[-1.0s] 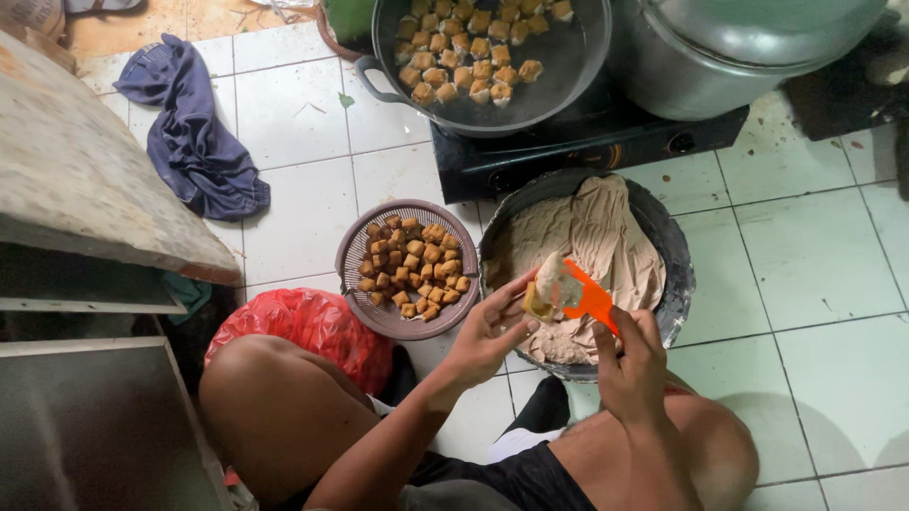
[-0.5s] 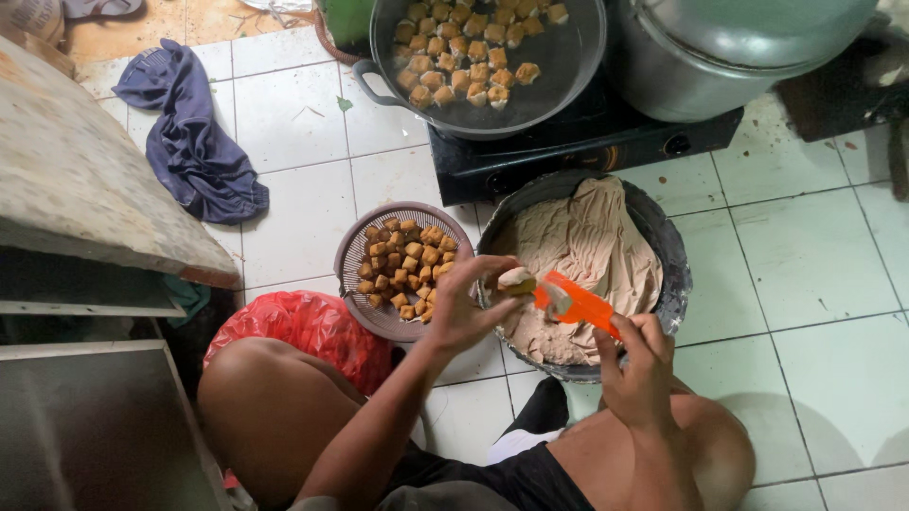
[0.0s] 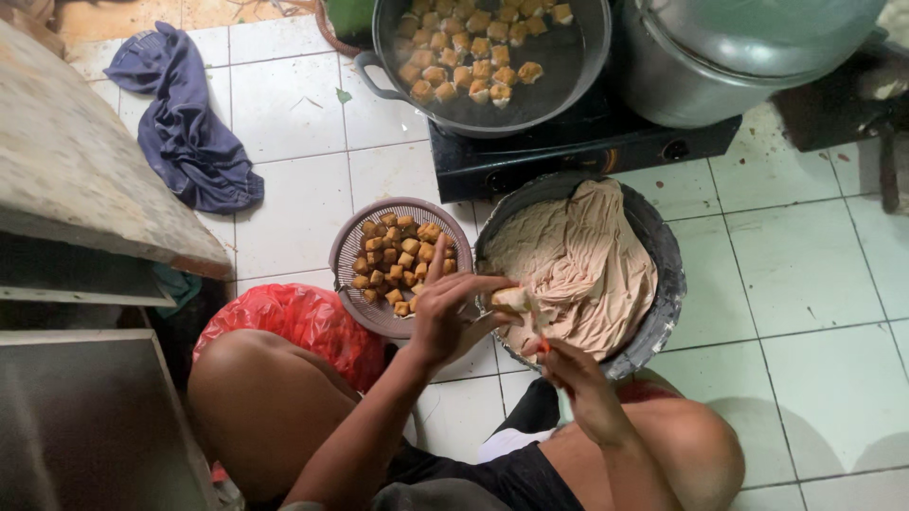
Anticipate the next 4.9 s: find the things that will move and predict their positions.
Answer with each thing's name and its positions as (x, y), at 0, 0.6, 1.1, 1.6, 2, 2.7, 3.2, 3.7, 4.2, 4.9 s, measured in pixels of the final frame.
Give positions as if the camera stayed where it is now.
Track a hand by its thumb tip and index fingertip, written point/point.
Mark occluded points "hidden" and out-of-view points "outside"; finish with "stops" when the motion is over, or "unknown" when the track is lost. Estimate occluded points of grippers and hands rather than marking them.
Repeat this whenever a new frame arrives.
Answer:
orange plastic spatula: (540, 338) (586, 307) (544, 307) (519, 330) (576, 319) (591, 297) (595, 303) (577, 299) (585, 299) (560, 305)
fried tofu cube: (508, 299) (508, 98) stops
fried tofu cube: hidden hidden hidden hidden (426, 298) (545, 320) (541, 304) (560, 282) (537, 277) (530, 279)
left hand: (513, 308)/(506, 283) (457, 134)/(452, 126) (430, 316)/(409, 300) (429, 322)/(419, 314) (434, 293)/(428, 290) (543, 327)/(533, 310) (538, 299)/(543, 303) (540, 310)/(549, 265) (554, 293)/(542, 263) (536, 284)/(530, 268)
right hand: (548, 348)/(528, 351) (596, 325)/(569, 327) (559, 328)/(556, 315) (531, 341)/(523, 335) (581, 330)/(574, 324) (559, 324)/(569, 315) (578, 319)/(572, 322) (588, 320)/(580, 316) (600, 326)/(611, 314) (585, 325)/(565, 330)

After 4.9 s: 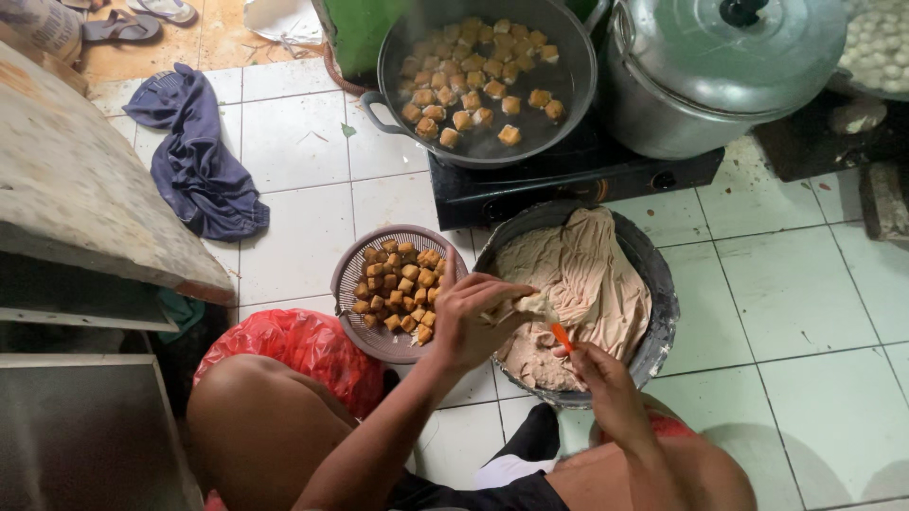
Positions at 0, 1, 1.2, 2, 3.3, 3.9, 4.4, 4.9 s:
orange plastic spatula: (557, 331) (574, 322) (535, 333) (581, 367) (582, 349) (567, 344) (576, 337) (546, 335)
fried tofu cube: hidden hidden hidden (435, 349) (547, 368) (532, 328) (534, 331) (509, 323)
left hand: (532, 309)/(526, 293) (423, 280)/(432, 272) (400, 310)/(401, 300) (446, 351)/(435, 347) (538, 357)/(546, 357) (534, 342)/(528, 300) (534, 346)/(530, 306) (508, 334)/(511, 307)
right hand: (582, 350)/(563, 355) (580, 349)/(572, 335) (553, 356)/(545, 338) (587, 386)/(578, 372) (562, 367)/(559, 372) (580, 361)/(563, 357) (589, 363)/(600, 351) (565, 365)/(560, 363)

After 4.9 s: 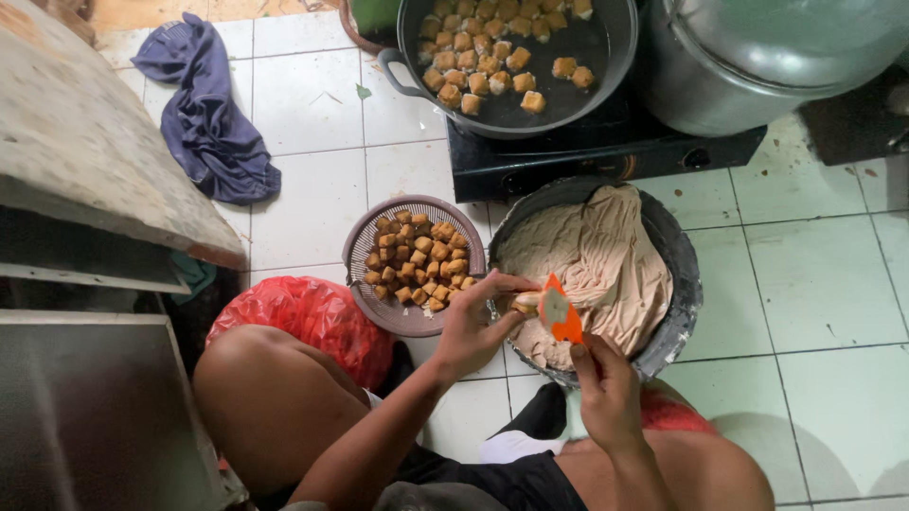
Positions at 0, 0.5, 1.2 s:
orange plastic spatula: (562, 315) (605, 323) (614, 338)
fried tofu cube: (525, 302) (487, 245) hidden
left hand: (524, 314)/(529, 286) (494, 241)/(495, 238) (395, 289)/(389, 274)
right hand: (582, 347)/(575, 344) (616, 338)/(581, 340) (625, 345)/(589, 354)

